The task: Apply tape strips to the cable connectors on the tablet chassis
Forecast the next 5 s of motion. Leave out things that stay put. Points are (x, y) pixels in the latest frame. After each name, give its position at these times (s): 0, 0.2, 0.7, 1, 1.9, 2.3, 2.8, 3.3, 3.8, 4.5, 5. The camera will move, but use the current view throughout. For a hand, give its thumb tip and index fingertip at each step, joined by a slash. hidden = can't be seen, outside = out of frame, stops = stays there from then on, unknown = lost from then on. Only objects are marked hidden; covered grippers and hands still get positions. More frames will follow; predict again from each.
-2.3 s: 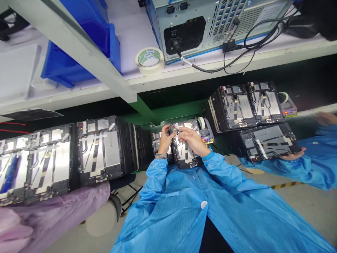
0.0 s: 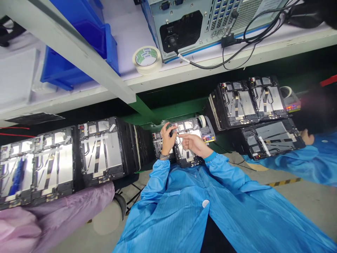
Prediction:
open tablet chassis with silver panel: (188, 144) (188, 144) (188, 144) (188, 144) (188, 144) (188, 145) (159, 154) (161, 148) (167, 141) stops
small dark pry tool: hidden hidden hidden hidden (207, 145) (207, 148) (185, 157) (207, 150) (214, 154) (208, 152) (210, 149)
white tape strip: hidden hidden hidden hidden hidden hidden hidden hidden (206, 144) (212, 145) (217, 146)
left hand: (176, 132)/(177, 128) (176, 132)/(177, 128) (176, 131)/(177, 128) (176, 130)/(177, 128) (176, 130)/(175, 125) (180, 153)/(176, 144) (149, 161)/(146, 155) (154, 151)/(152, 146) (160, 146)/(156, 142) (167, 137)/(165, 133) (185, 129)/(183, 123)
right hand: (184, 137)/(178, 136) (186, 132)/(180, 129) (184, 135)/(178, 130) (184, 136)/(178, 131) (203, 143)/(200, 135) (201, 147)/(201, 137) (179, 159)/(174, 151) (202, 150)/(200, 145) (214, 146)/(215, 148) (209, 144)/(211, 147) (211, 148)/(216, 149)

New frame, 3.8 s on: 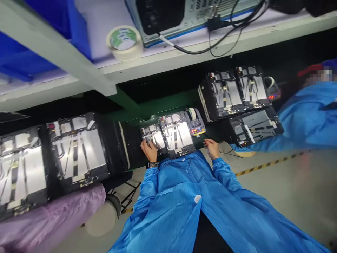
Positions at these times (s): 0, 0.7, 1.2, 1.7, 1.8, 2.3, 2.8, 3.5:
small dark pry tool: (205, 145) (200, 144) (202, 141) (197, 115) (192, 112) (188, 108) (188, 108) hidden
white tape strip: (198, 136) (204, 137) (208, 138) (203, 104) (196, 100) (189, 97) (186, 96) (178, 102)
left hand: (151, 142)/(147, 138) (157, 131)/(155, 127) (175, 122)/(173, 116) (184, 117)/(179, 108) (187, 118)/(180, 108) (184, 119)/(180, 110) stops
right hand: (206, 138)/(206, 140) (201, 137)/(202, 139) (203, 140)/(207, 141) (195, 117)/(202, 108) (191, 114)/(197, 104) (186, 116)/(188, 99) (186, 117)/(186, 98) (187, 117)/(179, 104)

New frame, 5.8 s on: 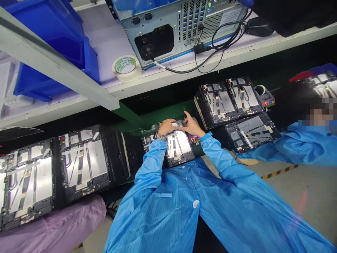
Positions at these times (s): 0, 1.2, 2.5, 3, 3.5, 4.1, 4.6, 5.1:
white tape strip: (184, 110) (156, 121) (156, 124) (155, 126) (161, 120) (162, 134) stops
left hand: (179, 128)/(176, 121) (162, 134)/(160, 129) (162, 135)/(159, 130) (162, 134)/(159, 130) (162, 134)/(159, 129) (162, 134)/(157, 127) (162, 133)/(164, 131) (163, 133)/(164, 131)
right hand: (180, 127)/(184, 111) (167, 130)/(158, 122) (166, 130)/(158, 125) (165, 130)/(156, 127) (166, 131)/(162, 124) (166, 138)/(163, 134) (167, 136)/(164, 134) (170, 137)/(164, 134)

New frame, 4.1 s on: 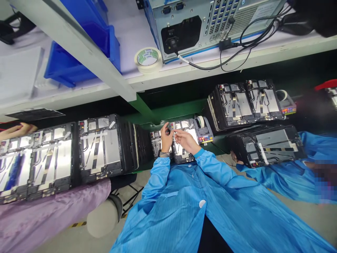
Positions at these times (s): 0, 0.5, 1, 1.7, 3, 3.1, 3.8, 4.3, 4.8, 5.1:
open tablet chassis with silver panel: (185, 142) (185, 142) (185, 142) (185, 142) (162, 147) (155, 149) (162, 145) (164, 140) stops
small dark pry tool: hidden hidden hidden (203, 138) (183, 156) (177, 157) (209, 152) (207, 150) stops
white tape strip: hidden hidden hidden hidden hidden hidden (206, 144) (206, 144) (210, 145) (213, 146)
left hand: (173, 130)/(169, 123) (173, 129)/(175, 127) (173, 129)/(175, 127) (175, 129)/(174, 124) unknown
right hand: (177, 135)/(175, 130) (179, 133)/(176, 130) (181, 134)/(175, 130) (200, 137)/(197, 132) (178, 156)/(176, 145) (173, 158)/(170, 147) (208, 148)/(208, 148) (206, 143)/(207, 146) unknown

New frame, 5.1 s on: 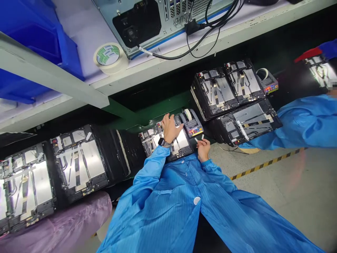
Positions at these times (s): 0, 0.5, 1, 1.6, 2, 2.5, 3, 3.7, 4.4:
small dark pry tool: (197, 141) (182, 112) hidden hidden hidden hidden hidden hidden hidden
white tape strip: (203, 137) (180, 104) (171, 104) (170, 109) (169, 109) (168, 110) (168, 109) (172, 110) (175, 111)
left hand: (180, 124)/(173, 115) (176, 122)/(172, 115) (176, 122)/(172, 117) (176, 122)/(173, 117) (176, 122)/(173, 117) (175, 123)/(172, 117) (175, 122)/(173, 117) (176, 122)/(172, 118) (164, 119)/(162, 114)
right hand: (198, 139)/(203, 139) (181, 119)/(181, 106) (179, 119)/(173, 105) (180, 121)/(172, 111) (179, 121)/(171, 112) (178, 122)/(171, 112) (176, 124)/(170, 110) unknown

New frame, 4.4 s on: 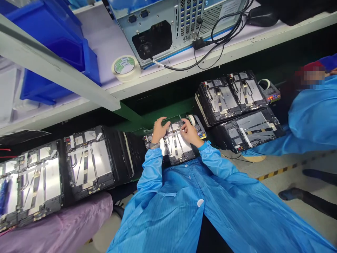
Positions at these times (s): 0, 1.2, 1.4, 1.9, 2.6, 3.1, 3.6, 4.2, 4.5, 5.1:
open tablet chassis with silver panel: (179, 143) (179, 143) (179, 143) (179, 143) (179, 143) (179, 143) (179, 143) (173, 145) (170, 143) (153, 149)
white tape strip: (180, 117) (157, 123) (156, 125) (164, 125) (164, 133) (164, 133) (166, 132) hidden hidden hidden
left hand: (169, 124)/(167, 119) (165, 134)/(161, 131) (164, 134)/(161, 132) (164, 134)/(161, 132) (164, 134)/(158, 130) (164, 134)/(165, 132) (164, 134)/(165, 132) (166, 144)/(159, 140) (161, 149)/(156, 144) (146, 153)/(141, 150)
right hand: (182, 130)/(182, 119) (168, 130)/(159, 123) (168, 130)/(158, 125) (167, 134)/(165, 127) (168, 135)/(166, 134) (169, 134)/(166, 134) (172, 138)/(165, 134) (186, 147)/(185, 140) (180, 152)/(179, 142) (154, 156)/(161, 146)

